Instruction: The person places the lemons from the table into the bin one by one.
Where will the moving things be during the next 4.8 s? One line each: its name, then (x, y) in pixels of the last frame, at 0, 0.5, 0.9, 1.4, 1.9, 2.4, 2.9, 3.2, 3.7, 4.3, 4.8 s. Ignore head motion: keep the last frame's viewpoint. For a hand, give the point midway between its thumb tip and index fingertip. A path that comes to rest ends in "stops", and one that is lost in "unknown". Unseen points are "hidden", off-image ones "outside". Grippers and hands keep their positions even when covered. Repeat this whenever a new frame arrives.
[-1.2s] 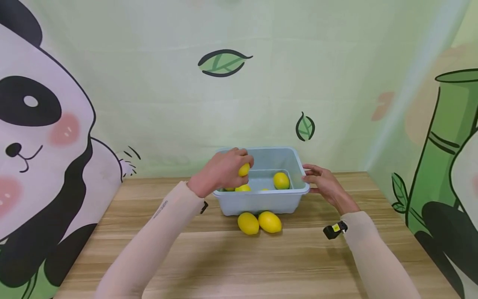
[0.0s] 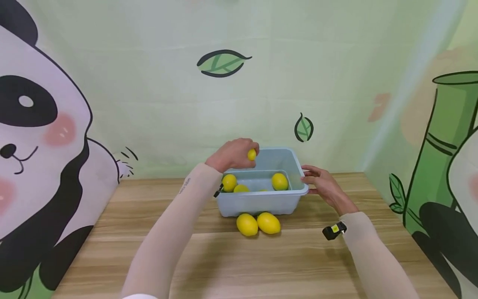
yellow lemon: (251, 154) (252, 153) (252, 154) (251, 159) (258, 184) stops
left hand: (251, 159) (252, 159) (252, 160) (250, 165) (249, 166) (248, 163) (248, 164) (250, 166) (252, 172) (254, 184) (256, 195)

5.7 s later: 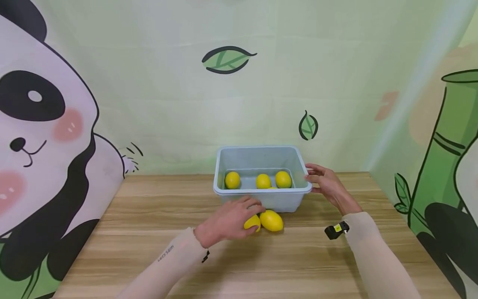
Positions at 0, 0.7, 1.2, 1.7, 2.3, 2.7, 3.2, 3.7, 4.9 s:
yellow lemon: (252, 222) (252, 222) (252, 224) (250, 231) (247, 238) (246, 236) (247, 230) (248, 223) (252, 193)
left hand: (257, 213) (254, 216) (253, 221) (252, 226) (248, 235) (248, 231) (249, 226) (250, 219) (254, 190)

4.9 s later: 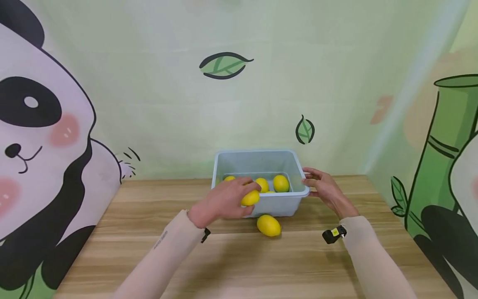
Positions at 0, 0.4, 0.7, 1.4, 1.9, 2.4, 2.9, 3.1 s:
yellow lemon: (249, 197) (249, 188) (249, 183) (248, 173) (249, 166) (249, 163) stops
left hand: (252, 194) (251, 186) (251, 183) (250, 174) (251, 167) stops

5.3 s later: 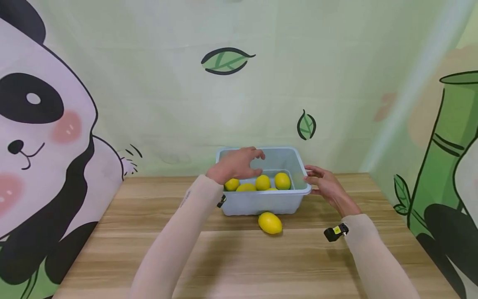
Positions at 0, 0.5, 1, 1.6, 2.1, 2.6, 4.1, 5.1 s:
yellow lemon: (270, 223) (270, 223) (270, 223) (270, 223) (270, 223) (270, 223) (272, 235) (275, 232)
left hand: (259, 165) (264, 172) (267, 180) (275, 193) (279, 208) (279, 218) (271, 231) (273, 228)

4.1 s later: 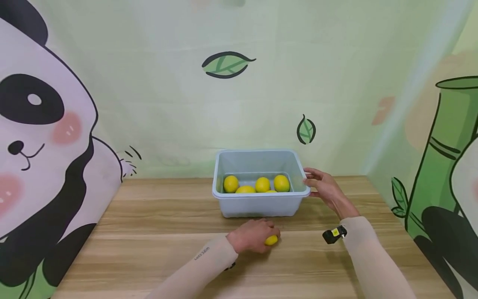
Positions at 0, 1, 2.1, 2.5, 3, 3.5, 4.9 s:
yellow lemon: (270, 239) (273, 236) (266, 197) (264, 182) (260, 167) (259, 158) (249, 159)
left hand: (269, 235) (271, 232) (267, 195) (264, 182) (261, 169) (259, 162) (250, 163)

